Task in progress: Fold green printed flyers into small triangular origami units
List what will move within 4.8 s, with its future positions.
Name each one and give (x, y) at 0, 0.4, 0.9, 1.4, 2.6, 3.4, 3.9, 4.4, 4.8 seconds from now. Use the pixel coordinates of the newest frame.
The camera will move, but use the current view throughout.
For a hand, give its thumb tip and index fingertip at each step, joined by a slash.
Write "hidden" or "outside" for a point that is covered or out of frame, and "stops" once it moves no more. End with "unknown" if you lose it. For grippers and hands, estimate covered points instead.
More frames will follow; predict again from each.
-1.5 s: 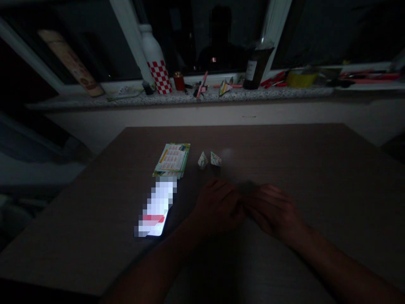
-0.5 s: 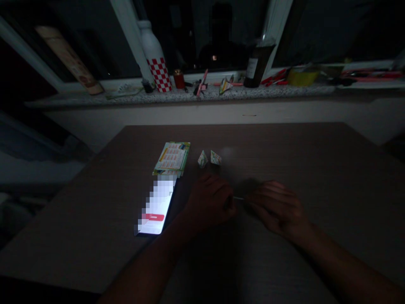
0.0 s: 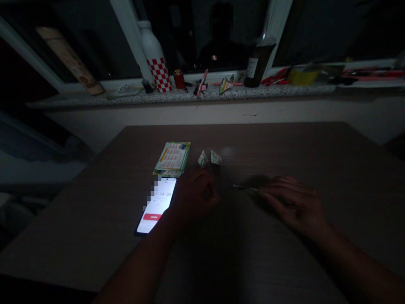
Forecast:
green printed flyer: (246, 189) (240, 202) (244, 205) (241, 202) (234, 194) (252, 203) (245, 200) (246, 192) (246, 198)
left hand: (216, 192)/(216, 193) (237, 196)/(237, 197) (238, 199)/(238, 206) (239, 208)/(240, 207) (227, 187)/(229, 188) (240, 207)/(241, 208) (236, 203)/(234, 209) (239, 198)/(238, 205) (244, 203)/(244, 219)
right hand: (261, 197)/(256, 197) (251, 199)/(250, 199) (254, 195)/(254, 200) (249, 201)/(250, 204) (248, 195)/(245, 193) (246, 203)/(247, 205) (257, 193)/(252, 192) (248, 197)/(243, 193) (255, 190)/(249, 202)

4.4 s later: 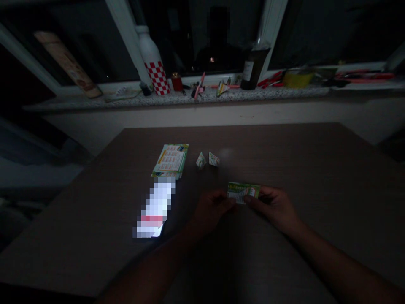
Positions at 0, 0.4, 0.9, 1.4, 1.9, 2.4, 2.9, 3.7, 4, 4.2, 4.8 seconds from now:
green printed flyer: (243, 193) (244, 199) (241, 190) (241, 193) (239, 193) (236, 193) (243, 201) (236, 196) (241, 190) (243, 189) (239, 204)
left hand: (236, 199)/(236, 206) (242, 204)/(241, 220) (238, 204)/(229, 182) (232, 201)/(234, 200) (238, 206)/(241, 204) (225, 194)/(228, 193) (242, 219)/(235, 184) (238, 207)/(242, 193) (233, 204)/(229, 174) (229, 208)/(244, 191) (231, 216)/(238, 210)
right hand: (245, 198)/(241, 194) (252, 191)/(247, 203) (249, 192)/(252, 208) (250, 192)/(249, 187) (245, 203)/(246, 205) (254, 190)/(254, 191) (249, 192)/(247, 189) (239, 199)/(241, 181) (245, 194)/(245, 178) (246, 194)/(245, 178) (245, 200)/(239, 193)

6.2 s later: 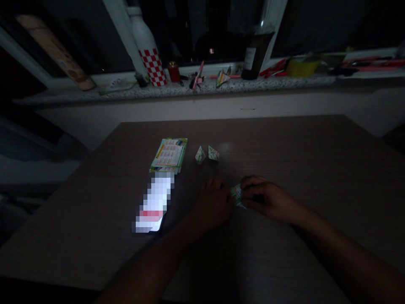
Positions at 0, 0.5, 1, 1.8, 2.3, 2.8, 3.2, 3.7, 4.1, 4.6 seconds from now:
left hand: (234, 198)/(230, 198) (234, 197)/(227, 197) (233, 196)/(226, 195) (232, 195)/(226, 194) (232, 195)/(226, 194) (232, 195)/(226, 194) (233, 195)/(226, 194) (240, 203)/(227, 196) (222, 196)/(216, 196) (226, 194)/(224, 191)
right hand: (245, 203)/(243, 204) (245, 206)/(242, 202) (247, 195)/(240, 185) (244, 200)/(239, 196) (243, 204)/(238, 198) (242, 205)/(236, 197) (243, 205)/(233, 200) (244, 206)/(233, 199) (244, 205)/(233, 198) (241, 205)/(231, 194)

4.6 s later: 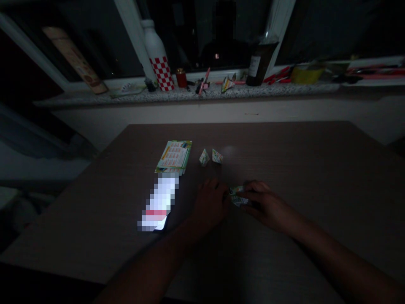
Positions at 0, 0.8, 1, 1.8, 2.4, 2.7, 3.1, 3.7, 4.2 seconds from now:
left hand: (229, 196)/(228, 193) (245, 209)/(229, 195) (240, 207)/(228, 195) (222, 193)/(225, 191) (231, 203)/(240, 196) (235, 205)/(234, 203) (237, 211)/(235, 202) stops
right hand: (244, 207)/(235, 197) (248, 205)/(234, 196) (248, 205)/(234, 197) (244, 206)/(235, 194) (251, 191)/(240, 191) (248, 196)/(241, 195) (246, 207)/(237, 204) stops

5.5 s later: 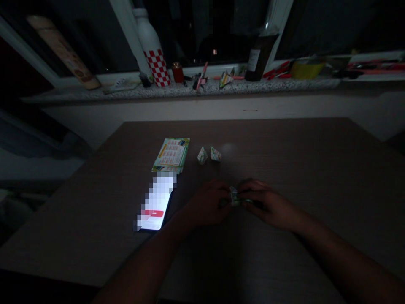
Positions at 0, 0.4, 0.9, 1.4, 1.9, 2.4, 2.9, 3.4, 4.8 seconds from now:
left hand: (231, 207)/(235, 203) (233, 207)/(236, 204) (235, 207)/(235, 203) (236, 208)/(234, 203) (232, 203)/(234, 202) (236, 203)/(235, 199) (235, 200)/(233, 199) (234, 199)/(229, 197) (233, 199)/(229, 199)
right hand: (245, 205)/(236, 203) (246, 206)/(237, 204) (245, 206)/(237, 204) (246, 205)/(237, 204) (244, 206)/(237, 203) (244, 201)/(237, 200) (243, 200)/(237, 197) (243, 200)/(235, 196) (243, 198)/(239, 193)

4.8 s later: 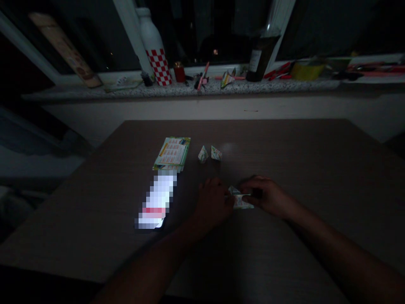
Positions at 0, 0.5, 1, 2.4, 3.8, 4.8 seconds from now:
green printed flyer: (240, 199) (239, 199) (240, 194) (242, 189) (252, 190) (251, 193)
left hand: (234, 198)/(229, 197) (232, 197)/(228, 197) (235, 195)/(235, 196) (242, 193)/(229, 183) (236, 191)/(235, 185) (237, 191)/(235, 199)
right hand: (244, 197)/(239, 192) (252, 198)/(242, 190) (242, 198)/(236, 185) (246, 191)/(246, 185) (248, 190)/(252, 181) (247, 194)/(249, 185)

